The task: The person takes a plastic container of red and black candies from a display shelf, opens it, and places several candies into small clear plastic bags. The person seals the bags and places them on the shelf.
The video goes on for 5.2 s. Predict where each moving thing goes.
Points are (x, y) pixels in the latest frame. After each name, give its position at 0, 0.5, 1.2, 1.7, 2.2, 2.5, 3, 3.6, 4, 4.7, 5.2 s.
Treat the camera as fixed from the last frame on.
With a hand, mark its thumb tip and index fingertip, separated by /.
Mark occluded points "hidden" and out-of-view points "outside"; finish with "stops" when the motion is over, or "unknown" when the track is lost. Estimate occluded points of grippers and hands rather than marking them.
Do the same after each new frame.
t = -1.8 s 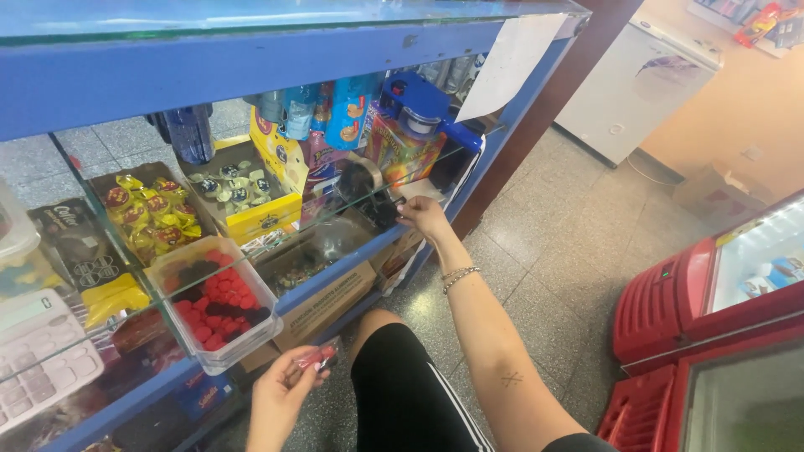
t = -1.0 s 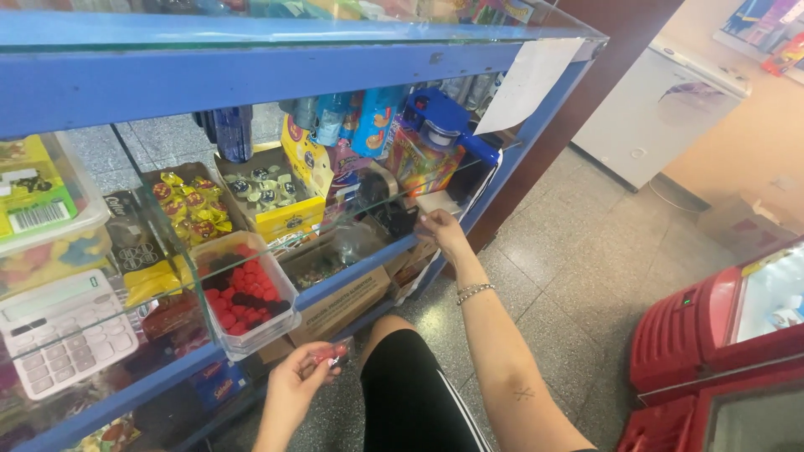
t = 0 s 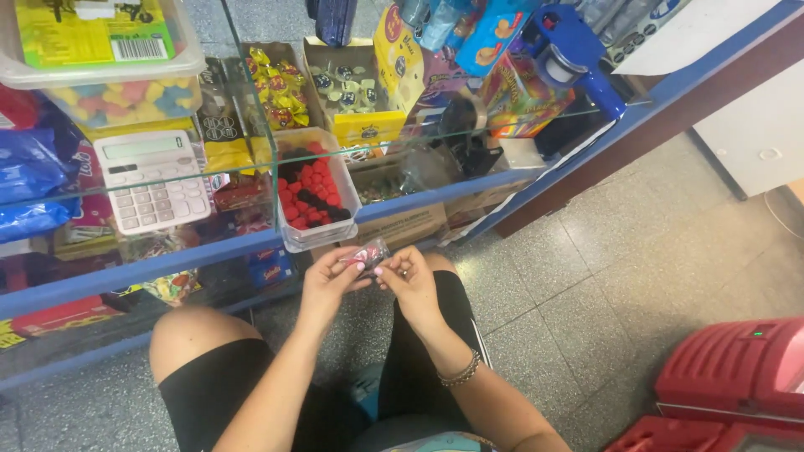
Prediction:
small clear bag filled with red and black candies: (364, 257) (366, 257) (353, 257) (366, 265) (373, 268) (372, 266) (360, 279) (228, 194) (238, 194) stops
small clear plastic bag: hidden hidden hidden hidden hidden hidden hidden hidden hidden (424, 165) (412, 210)
left hand: (360, 266)/(358, 247) (365, 267)/(361, 247) (354, 261)/(349, 247) (369, 267)/(368, 253) (368, 273)/(368, 258) (373, 280)/(369, 254) (362, 291)/(359, 270) (252, 224)/(244, 208) (256, 255)/(251, 228) (316, 287)/(326, 275) (335, 287)/(349, 275)
right hand: (378, 270)/(394, 267) (379, 267)/(393, 266) (384, 262)/(389, 260) (371, 281)/(369, 258) (387, 260)/(376, 258) (376, 281)/(374, 259) (369, 285)/(367, 277) (363, 323)/(362, 322) (391, 269)/(387, 263) (411, 192)/(405, 186) (420, 218)/(414, 210)

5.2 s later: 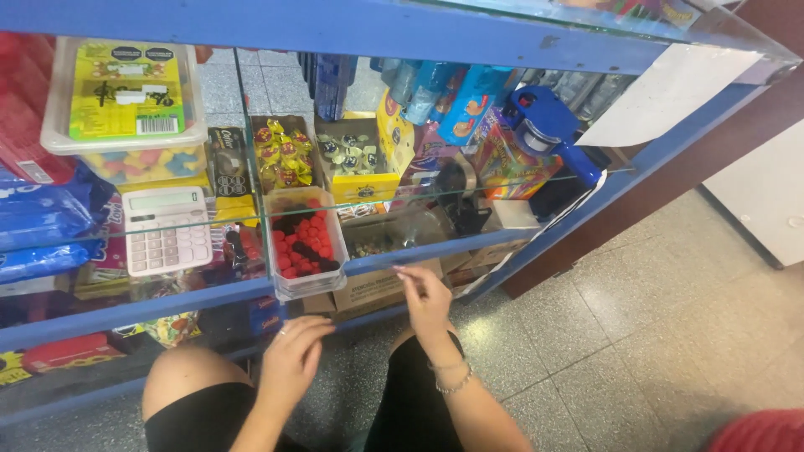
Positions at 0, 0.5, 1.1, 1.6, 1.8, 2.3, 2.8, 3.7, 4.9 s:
small clear plastic bag: (397, 269) (368, 335) (367, 341) (367, 338) (368, 332) (368, 332) (366, 333) (366, 333) (358, 331)
left hand: (317, 342)/(332, 330) (358, 334)/(361, 327) (356, 331)/(355, 332) (347, 329)/(351, 328) (352, 331)/(348, 336) (351, 332)/(352, 332) (349, 331)/(350, 327) (351, 333)/(352, 329) (345, 334)/(346, 324)
right hand: (404, 276)/(399, 269) (382, 334)/(380, 330) (386, 325)/(381, 325) (386, 325)/(381, 323) (389, 326)/(386, 325) (388, 326)/(385, 328) (388, 326)/(383, 325) (386, 327)/(381, 327) (372, 330)/(369, 324)

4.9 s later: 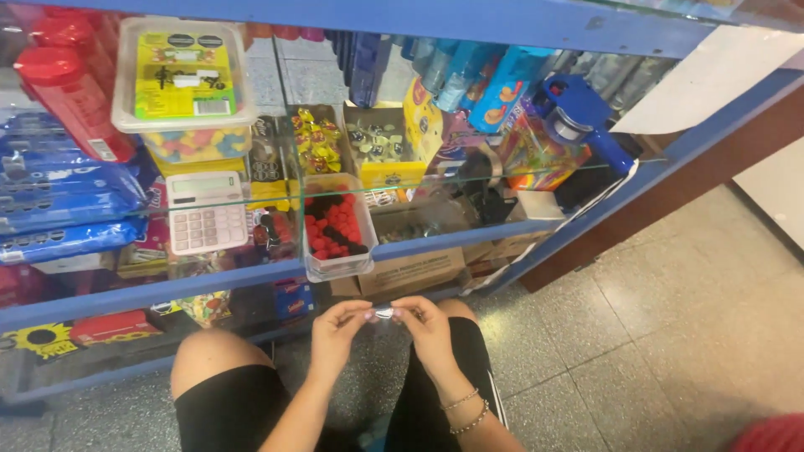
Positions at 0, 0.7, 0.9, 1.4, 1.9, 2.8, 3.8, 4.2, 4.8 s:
small clear plastic bag: (383, 313) (377, 314) (371, 308) (377, 315) (375, 318) (398, 348) (376, 417) (381, 431) outside
left hand: (370, 315)/(371, 305) (363, 316)/(360, 302) (350, 307)/(339, 303) (370, 313)/(372, 312) (371, 315)/(373, 314) (383, 354)/(374, 359) (364, 394)/(373, 413) (352, 416)/(374, 433) (358, 436)/outside
right hand: (396, 311)/(393, 306) (387, 309)/(390, 302) (384, 311)/(390, 304) (386, 317)/(384, 308) (379, 326)/(377, 313) (399, 334)/(392, 337) (394, 376)/(388, 401) (388, 376)/(388, 399) (402, 430)/outside

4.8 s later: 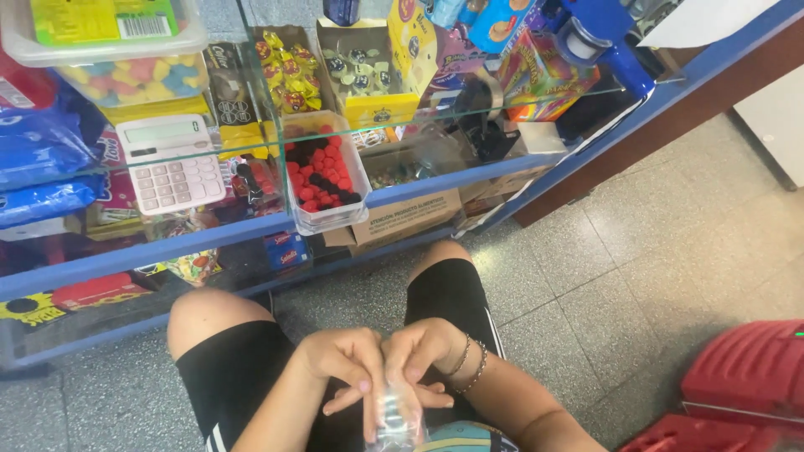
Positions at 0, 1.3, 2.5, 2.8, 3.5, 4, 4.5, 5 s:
small clear plastic bag: (393, 417) (374, 285) (356, 257) (346, 257) (349, 258) (349, 260) (351, 260) (344, 256)
handful of black candies: hidden hidden hidden (329, 185) hidden hidden hidden (341, 258)
left hand: (366, 388)/(381, 409) (387, 307)/(398, 256) (372, 273)/(371, 242) (363, 270)/(361, 236) (370, 272)/(367, 238) (371, 276)/(370, 239) (369, 274)/(372, 247) (361, 273)/(362, 244)
right hand: (411, 380)/(412, 410) (376, 276)/(356, 274) (326, 186)/(309, 170) (334, 192)/(319, 165) (353, 254)/(343, 247) (348, 254)/(344, 249) (350, 180)/(338, 166) (342, 188)/(337, 183)

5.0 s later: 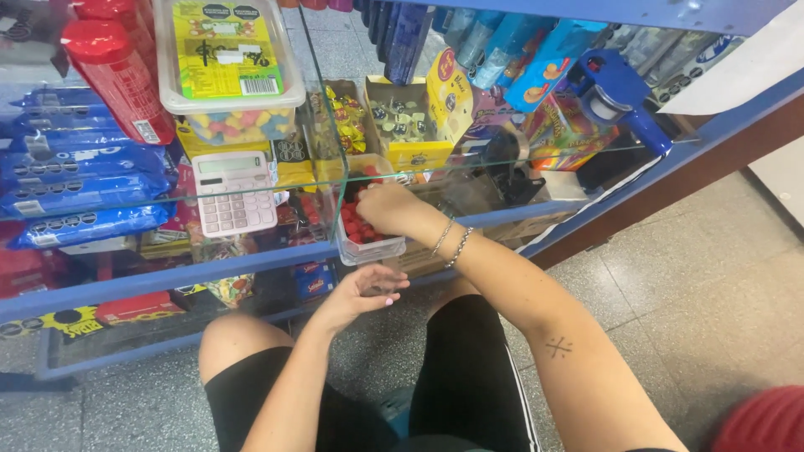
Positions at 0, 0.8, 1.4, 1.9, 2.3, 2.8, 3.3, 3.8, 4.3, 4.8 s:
handful of red candies: hidden hidden hidden hidden hidden hidden (371, 204) (376, 258) (380, 266) (377, 269)
left hand: (393, 302)/(396, 274) (393, 304)/(396, 274) (388, 296)/(392, 273) (389, 296)/(394, 269) (388, 295)/(393, 268) (392, 296)/(397, 269) (381, 294)/(385, 267) (387, 298)/(393, 269) (386, 299)/(390, 265) (379, 284)/(383, 270)
right hand: (376, 222)/(372, 217) (397, 302)/(385, 281) (404, 279)/(400, 268) (398, 238)/(395, 227) (365, 206)/(365, 202) (363, 212)/(363, 211) (376, 214)/(364, 200) (386, 262)/(359, 253) (392, 266)/(368, 264) (388, 271)/(370, 269)

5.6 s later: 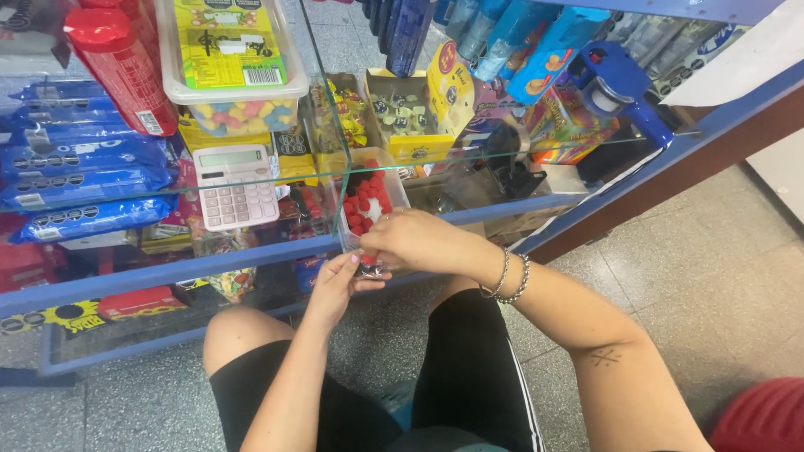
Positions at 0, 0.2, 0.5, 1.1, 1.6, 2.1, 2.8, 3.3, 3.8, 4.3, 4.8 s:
small clear plastic bag: (371, 266) (376, 266) (373, 266) (369, 259) (366, 261) (365, 261) (363, 258) (375, 264) (379, 268) (380, 265) (387, 267)
handful of red candies: (368, 259) (370, 260) (364, 257) (363, 256) (360, 257) (363, 260) (362, 254) (375, 261) (379, 267) (378, 264) (386, 266)
left hand: (359, 254)/(373, 250) (370, 262)/(378, 252) (368, 263)/(375, 246) (373, 263)/(374, 242) (372, 264)/(373, 242) (380, 271)/(374, 246) (369, 265)/(366, 251) (379, 275)/(375, 255) (388, 278)/(386, 254) (380, 267)/(382, 249) (386, 276)/(384, 252)
right hand: (382, 261)/(374, 255) (373, 257)/(373, 252) (368, 265)/(370, 247) (372, 259)/(375, 256) (375, 255)/(376, 252) (371, 261)/(373, 248) (382, 261)/(379, 241) (382, 277)/(386, 246) (387, 279)/(388, 251) (407, 254)/(404, 251) (397, 258)/(395, 257)

